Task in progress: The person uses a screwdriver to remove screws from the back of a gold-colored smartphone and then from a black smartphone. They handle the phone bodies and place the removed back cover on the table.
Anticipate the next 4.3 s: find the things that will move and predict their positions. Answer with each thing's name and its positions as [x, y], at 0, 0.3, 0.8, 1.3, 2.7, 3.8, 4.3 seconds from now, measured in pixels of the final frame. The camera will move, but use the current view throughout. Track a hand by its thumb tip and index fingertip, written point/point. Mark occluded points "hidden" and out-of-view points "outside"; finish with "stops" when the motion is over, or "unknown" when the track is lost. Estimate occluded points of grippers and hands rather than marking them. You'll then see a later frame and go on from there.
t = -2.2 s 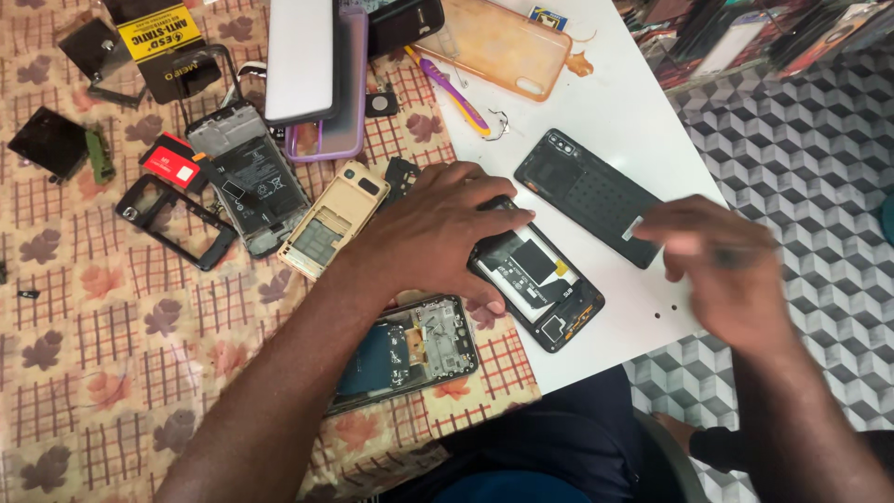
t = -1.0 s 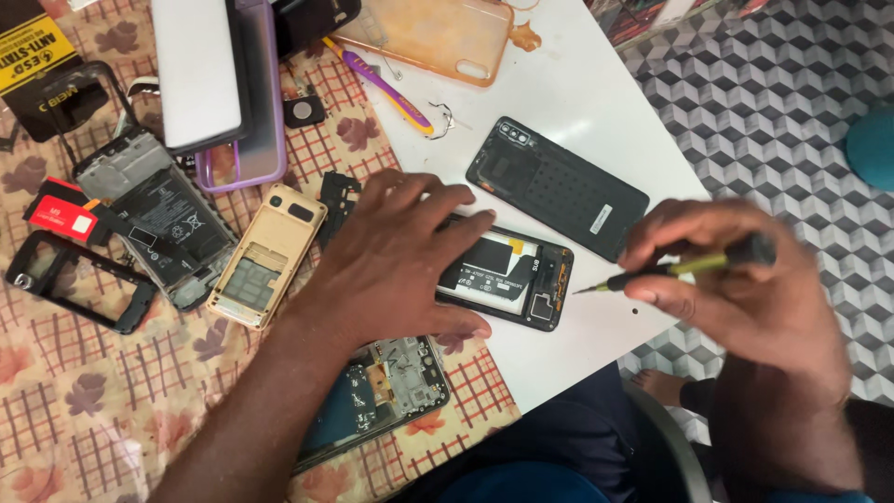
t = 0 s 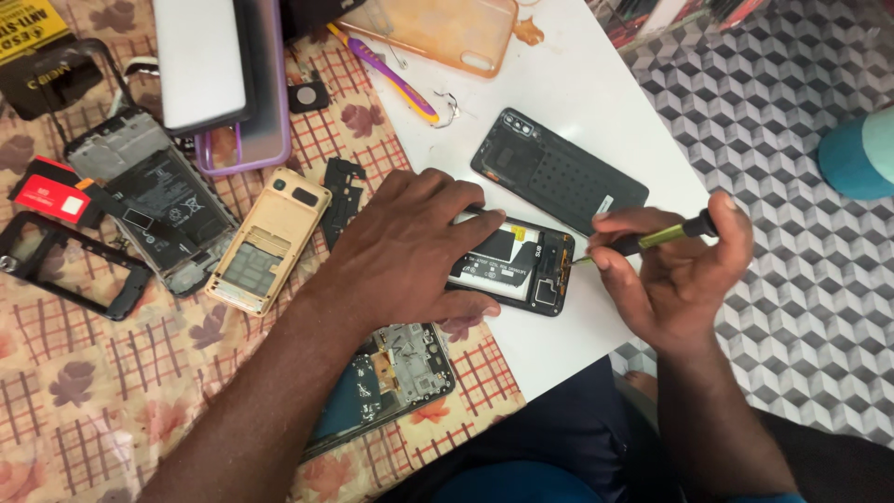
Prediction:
black and green screwdriver: [651, 239] [652, 228] [651, 234] [648, 241] [637, 221] [627, 228] [627, 227]
right hand: [605, 254]/[716, 206] [610, 249]/[722, 189] [612, 257]/[720, 192] [607, 259]/[709, 205] [603, 246]/[680, 173] [610, 246]/[670, 191] [606, 252]/[670, 191]

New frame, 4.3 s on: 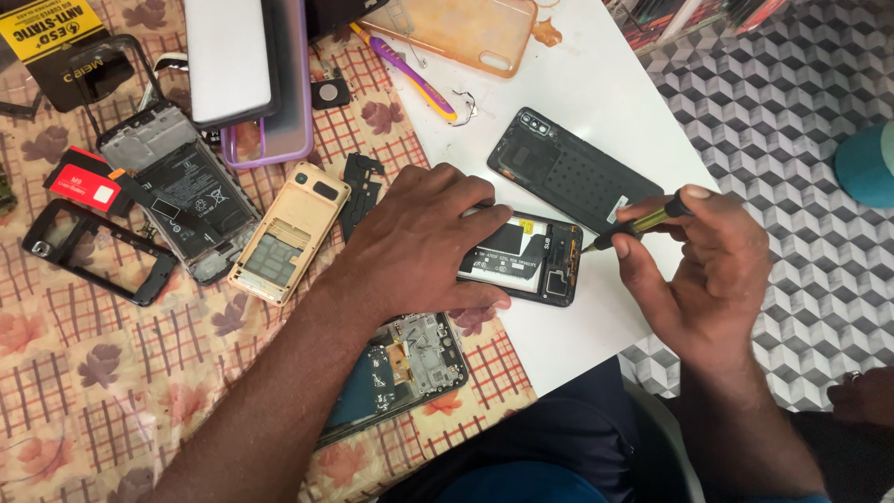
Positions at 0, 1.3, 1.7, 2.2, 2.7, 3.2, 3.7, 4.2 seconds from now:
right hand: [619, 249]/[687, 188] [615, 251]/[693, 195] [611, 249]/[690, 195] [608, 251]/[680, 193] [603, 257]/[680, 198] [608, 249]/[679, 196] [604, 240]/[695, 199] [613, 238]/[699, 193]

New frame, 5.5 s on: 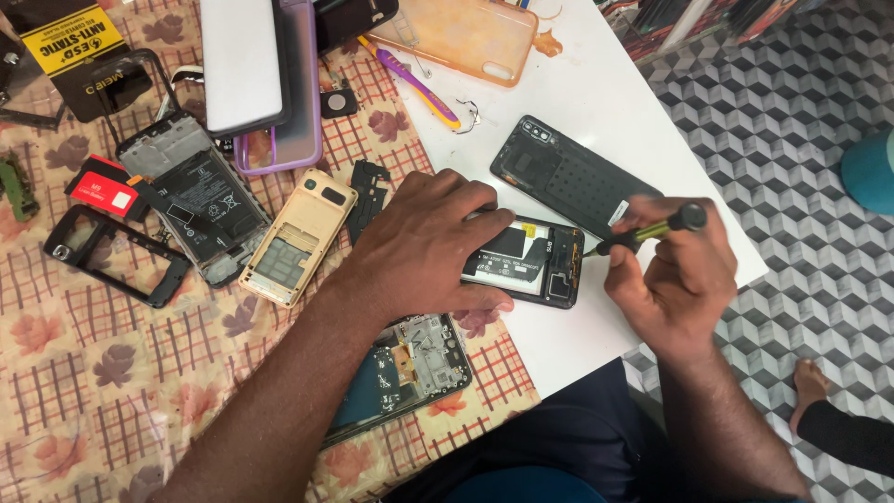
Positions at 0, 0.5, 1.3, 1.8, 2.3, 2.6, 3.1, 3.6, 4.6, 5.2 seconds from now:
black and green screwdriver: [645, 233] [633, 219] [633, 218] [635, 225] [630, 229] [628, 232] [628, 225] [632, 230] stops
right hand: [615, 244]/[634, 206] [609, 243]/[631, 215] [602, 240]/[682, 183] [601, 242]/[671, 184] [591, 249]/[655, 188] [607, 248]/[654, 188] [614, 243]/[654, 193] [612, 254]/[665, 194] [600, 268]/[663, 205] [618, 249]/[668, 195]

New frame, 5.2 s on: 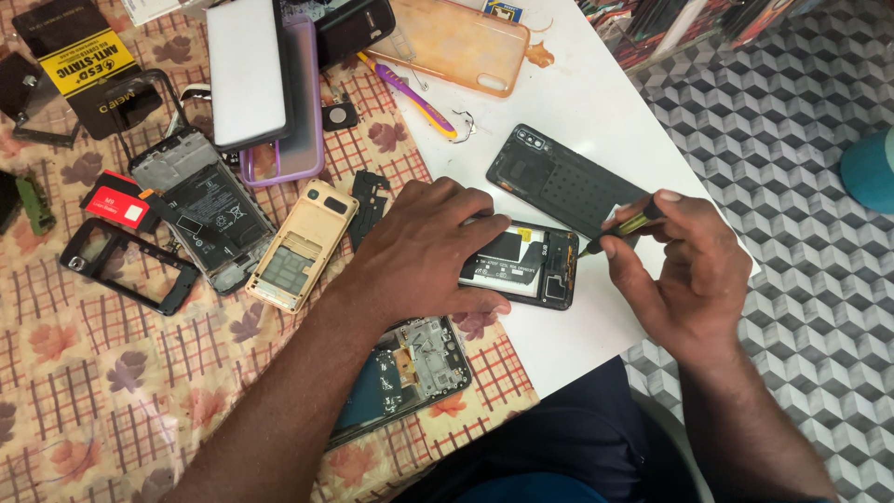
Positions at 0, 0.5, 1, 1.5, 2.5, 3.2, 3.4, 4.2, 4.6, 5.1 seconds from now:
black and green screwdriver: [627, 226] [633, 235] [627, 233] [625, 235] [583, 250] hidden hidden [604, 168] [608, 170] [712, 175]
right hand: [612, 249]/[656, 195] [625, 255]/[673, 206] [617, 257]/[658, 207] [614, 257]/[655, 205] [578, 278]/[534, 214] [562, 276]/[513, 219] [558, 280]/[524, 227] [599, 197]/[586, 157] [600, 201]/[593, 173] [691, 189]/[661, 180]

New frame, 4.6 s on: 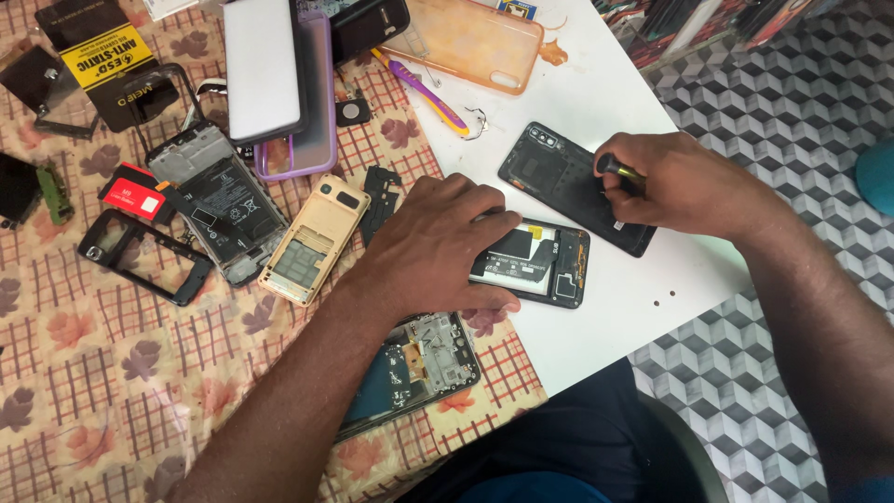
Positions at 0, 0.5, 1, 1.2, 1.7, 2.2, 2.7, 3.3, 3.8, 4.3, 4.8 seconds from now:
black and green screwdriver: [622, 170] [731, 176] [666, 267] [668, 251] [678, 248] [641, 207] [639, 211] [643, 210] [643, 212] [632, 213] [638, 208]
left hand: [508, 320]/[509, 222] [508, 318]/[510, 221] [506, 316]/[512, 220] [508, 316]/[514, 221] [506, 315]/[513, 223] [507, 316]/[514, 223] [496, 301]/[511, 218] stops
right hand: [613, 201]/[607, 174] [709, 190]/[677, 180] [642, 278]/[628, 241] [630, 264]/[677, 188] [638, 260]/[759, 177] [603, 228]/[676, 181] [598, 238]/[674, 168] [612, 228]/[682, 166] [613, 224]/[684, 168] [610, 238]/[654, 170] [607, 231]/[664, 168]

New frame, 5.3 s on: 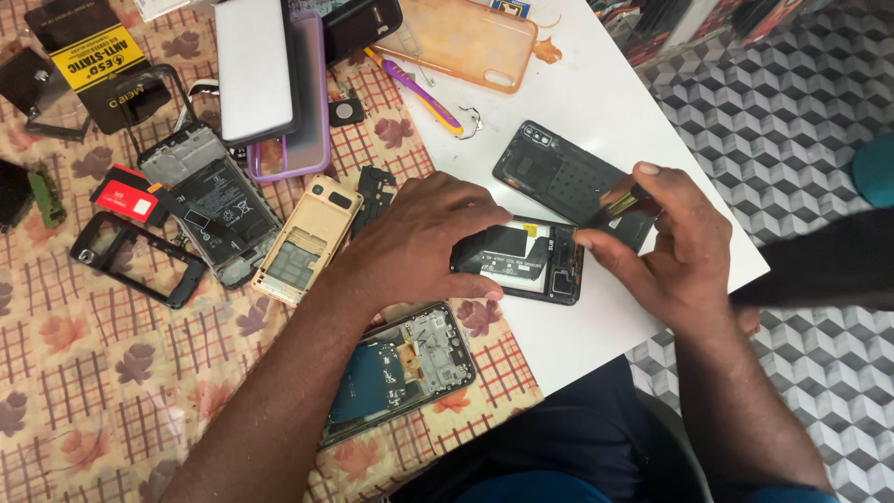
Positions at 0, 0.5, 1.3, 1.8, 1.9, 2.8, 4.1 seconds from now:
right hand: [587, 240]/[640, 171] [584, 240]/[636, 173] [596, 225]/[643, 157] [575, 238]/[637, 169] [589, 222]/[639, 164] [589, 234]/[640, 177] [582, 250]/[643, 183]

